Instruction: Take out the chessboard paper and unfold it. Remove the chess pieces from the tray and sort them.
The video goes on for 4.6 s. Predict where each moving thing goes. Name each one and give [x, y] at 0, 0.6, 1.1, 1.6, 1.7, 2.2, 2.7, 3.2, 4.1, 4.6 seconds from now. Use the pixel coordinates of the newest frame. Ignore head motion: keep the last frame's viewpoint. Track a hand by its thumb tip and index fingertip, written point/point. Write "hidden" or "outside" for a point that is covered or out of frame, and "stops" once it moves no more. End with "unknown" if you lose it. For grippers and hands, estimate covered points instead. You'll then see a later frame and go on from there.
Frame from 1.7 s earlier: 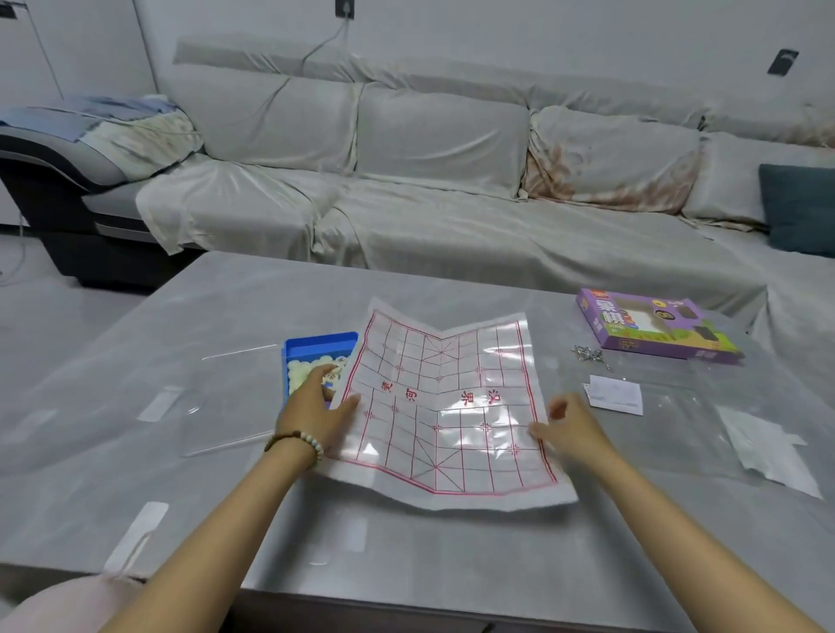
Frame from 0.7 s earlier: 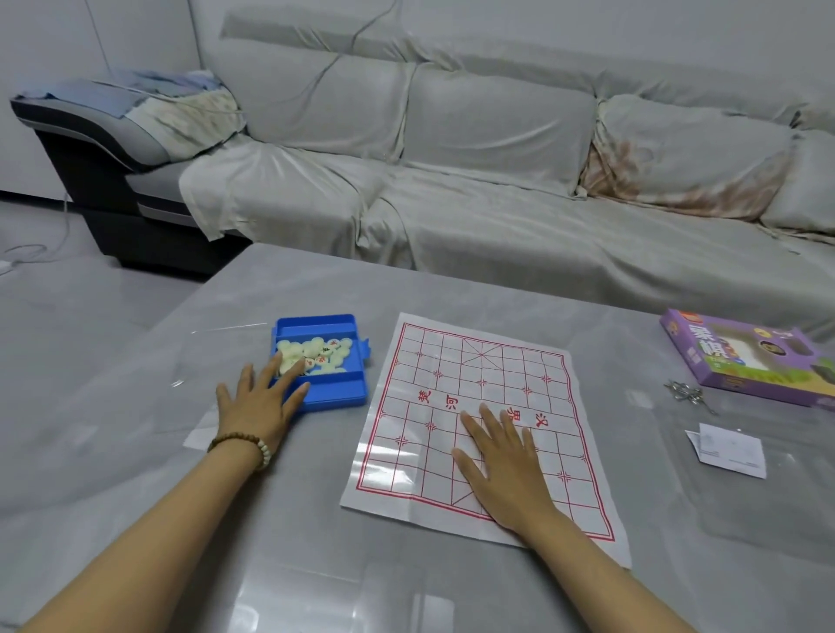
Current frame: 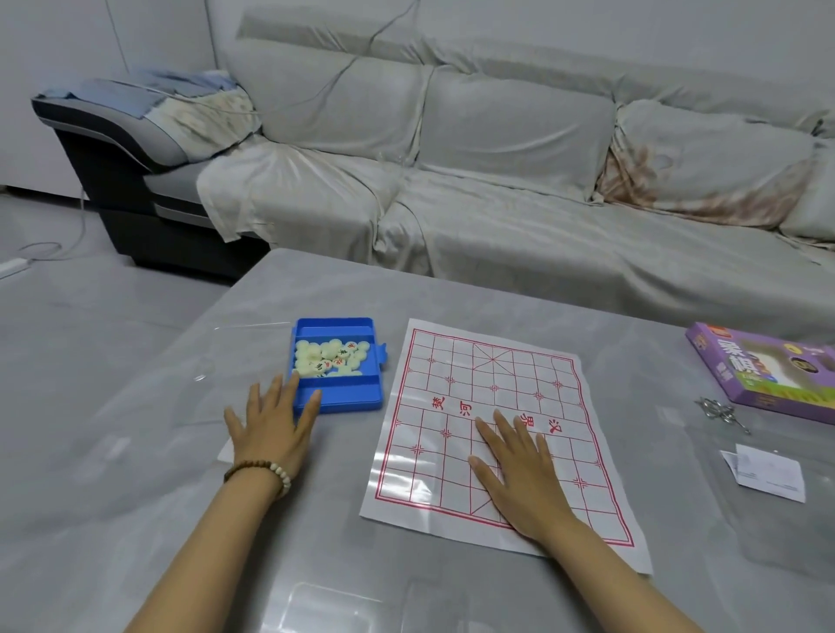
handful of round chess pieces: hidden hidden hidden [324, 356] [328, 356] [310, 398] [284, 456] [288, 455] [294, 446] [294, 446]
left hand: [315, 393]/[294, 365] [272, 377]/[260, 359] [264, 385]/[255, 355] [263, 386]/[257, 357] [267, 384]/[258, 358] [220, 381]/[232, 366] [216, 392]/[223, 373] [223, 393]/[228, 374] [253, 391]/[252, 368] [246, 387]/[253, 369]
right hand: [482, 462]/[481, 411] [326, 350]/[345, 349] [302, 351]/[326, 351] [311, 350]/[328, 356] [313, 349]/[327, 359] [259, 447]/[282, 454] [282, 470]/[278, 423] [286, 476]/[288, 418] [328, 375]/[336, 348] [283, 357]/[314, 357]

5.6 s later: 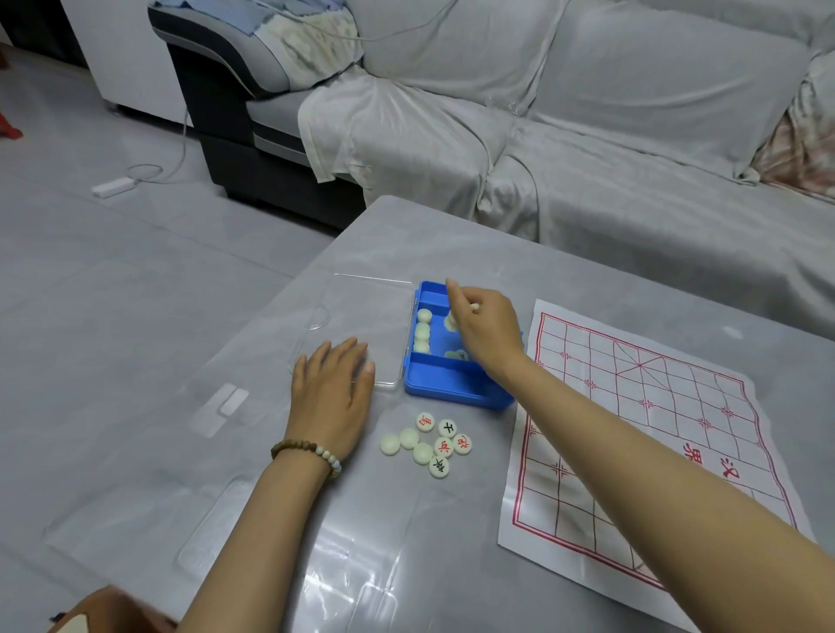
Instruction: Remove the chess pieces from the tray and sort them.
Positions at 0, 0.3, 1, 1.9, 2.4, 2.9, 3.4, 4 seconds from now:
handful of round chess pieces: [467, 313] [419, 498] [403, 539] [408, 529] [414, 519] stops
left hand: [366, 360]/[364, 336] [337, 347]/[333, 317] [370, 410]/[359, 369] [377, 404]/[358, 362] [409, 381]/[393, 343] [407, 379]/[393, 343] [406, 377]/[392, 343] [285, 383]/[299, 367]
right hand: [448, 280]/[468, 321] [389, 482]/[424, 509] [408, 578]/[398, 487] [409, 524]/[402, 451] [449, 332]/[462, 320] [442, 335]/[469, 351] [449, 334]/[471, 360] [319, 445]/[360, 466]

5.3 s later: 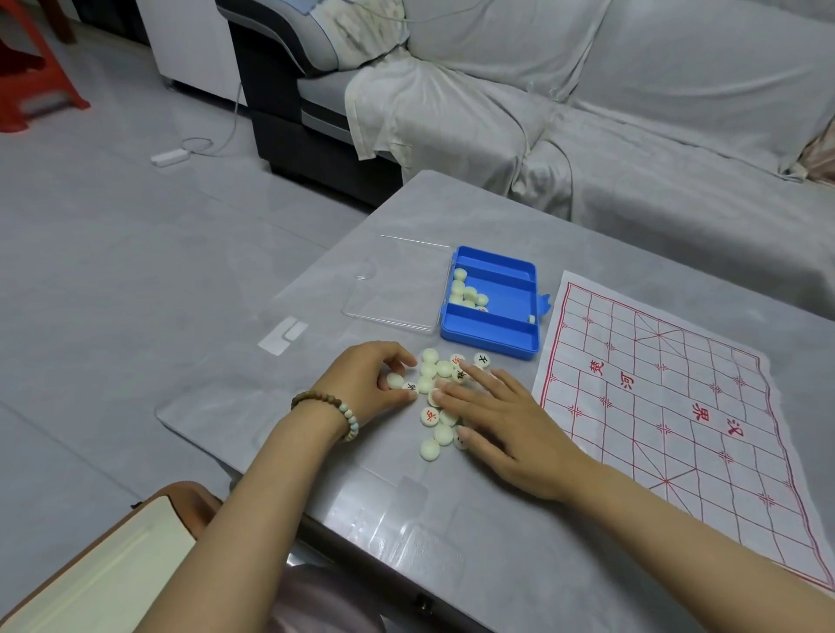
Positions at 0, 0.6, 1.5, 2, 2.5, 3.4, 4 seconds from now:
handful of round chess pieces: hidden hidden [471, 299] [483, 266] [461, 311] [412, 408] [412, 408]
left hand: [416, 388]/[417, 364] [430, 318]/[420, 297] [421, 313]/[414, 295] [401, 297]/[403, 293] [295, 344]/[295, 326] [402, 395]/[391, 348] [437, 328]/[420, 290]
right hand: [459, 425]/[431, 391] [467, 292]/[477, 290] [446, 281]/[472, 308] [474, 244]/[486, 283] [332, 396]/[365, 413] [476, 387]/[470, 362] [499, 302]/[507, 277]

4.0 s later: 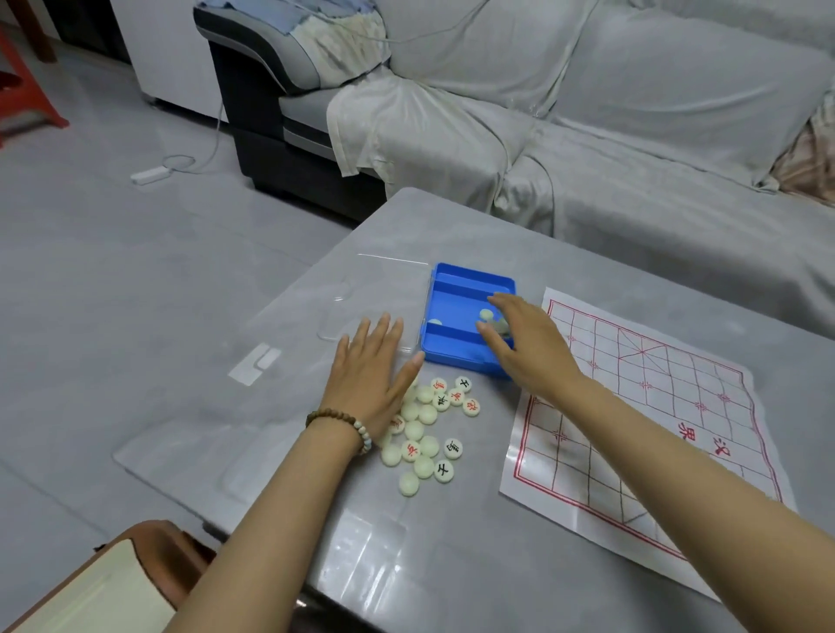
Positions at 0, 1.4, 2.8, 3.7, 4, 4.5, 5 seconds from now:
left hand: [416, 354]/[399, 314] [422, 338]/[404, 306] [452, 432]/[438, 378] [407, 359]/[396, 325] [405, 359]/[397, 325] [405, 356]/[400, 325] [293, 361]/[300, 336]
right hand: [479, 324]/[488, 298] [474, 280]/[498, 315] [484, 494]/[465, 423] [418, 311]/[437, 316] [420, 308]/[442, 321] [433, 297]/[445, 312] [329, 357]/[353, 364]

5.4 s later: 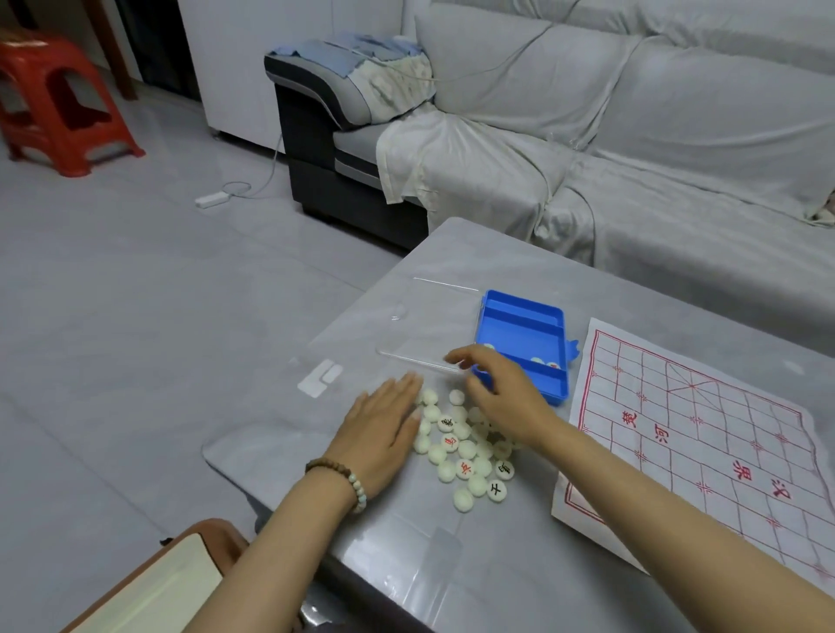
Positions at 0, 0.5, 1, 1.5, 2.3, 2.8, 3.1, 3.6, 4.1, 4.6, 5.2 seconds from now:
round cream chess piece: [538, 360] [538, 360] [541, 360] [537, 409] [528, 433] stops
round cream chess piece: [488, 346] [488, 346] [488, 346] [488, 346] [501, 350] [509, 353] [522, 345] [534, 460] stops
round chess piece with red character: [555, 364] [555, 364] [555, 364] [555, 364] [555, 364] [555, 364] [555, 364] [555, 364] [553, 366] [549, 373] [522, 486]
left hand: [416, 405]/[422, 367] [471, 384]/[471, 354] [506, 378]/[495, 350] [500, 374]/[494, 352] [481, 366]/[477, 348] [482, 369]/[477, 349] [482, 370]/[478, 351] [505, 382]/[497, 358] [514, 383]/[520, 365] [499, 375]/[505, 358] [457, 376]/[441, 350]
right hand: [468, 373]/[446, 359] [564, 344]/[549, 335] [537, 359]/[529, 348] [532, 404]/[532, 396] [483, 341]/[486, 335] [490, 355]/[493, 349] [512, 350]/[512, 341] [518, 470]/[519, 447] [548, 371]/[541, 358] [543, 372]/[547, 365] [549, 397]/[562, 374]

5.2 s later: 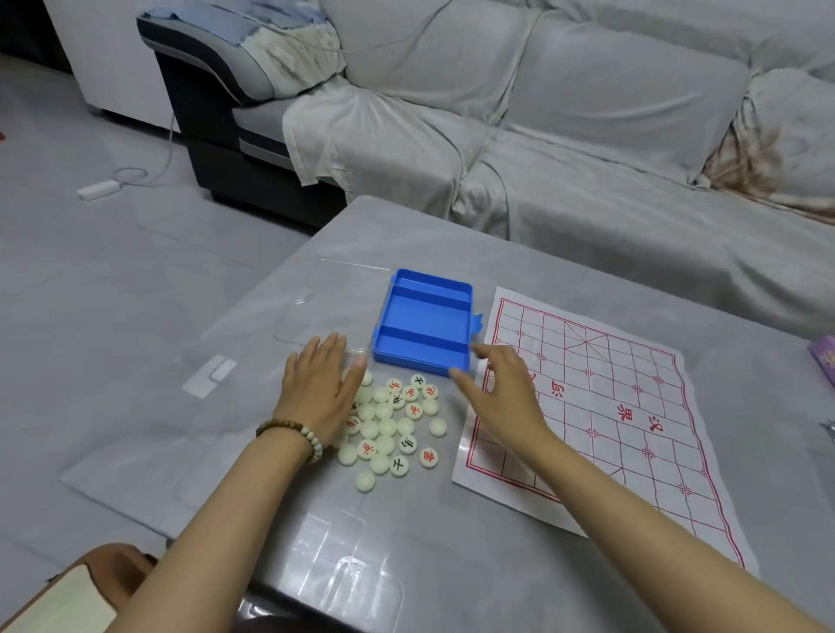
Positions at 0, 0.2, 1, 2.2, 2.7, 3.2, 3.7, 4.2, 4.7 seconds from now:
blue tray with clear lid: [425, 322] [426, 322] [554, 286] outside outside outside stops
left hand: [357, 358]/[343, 333] [373, 353]/[361, 331] [463, 314]/[487, 340] outside outside outside outside outside outside
right hand: [449, 368]/[464, 344] [450, 344]/[466, 335] [627, 332]/[624, 304] outside outside outside outside outside outside

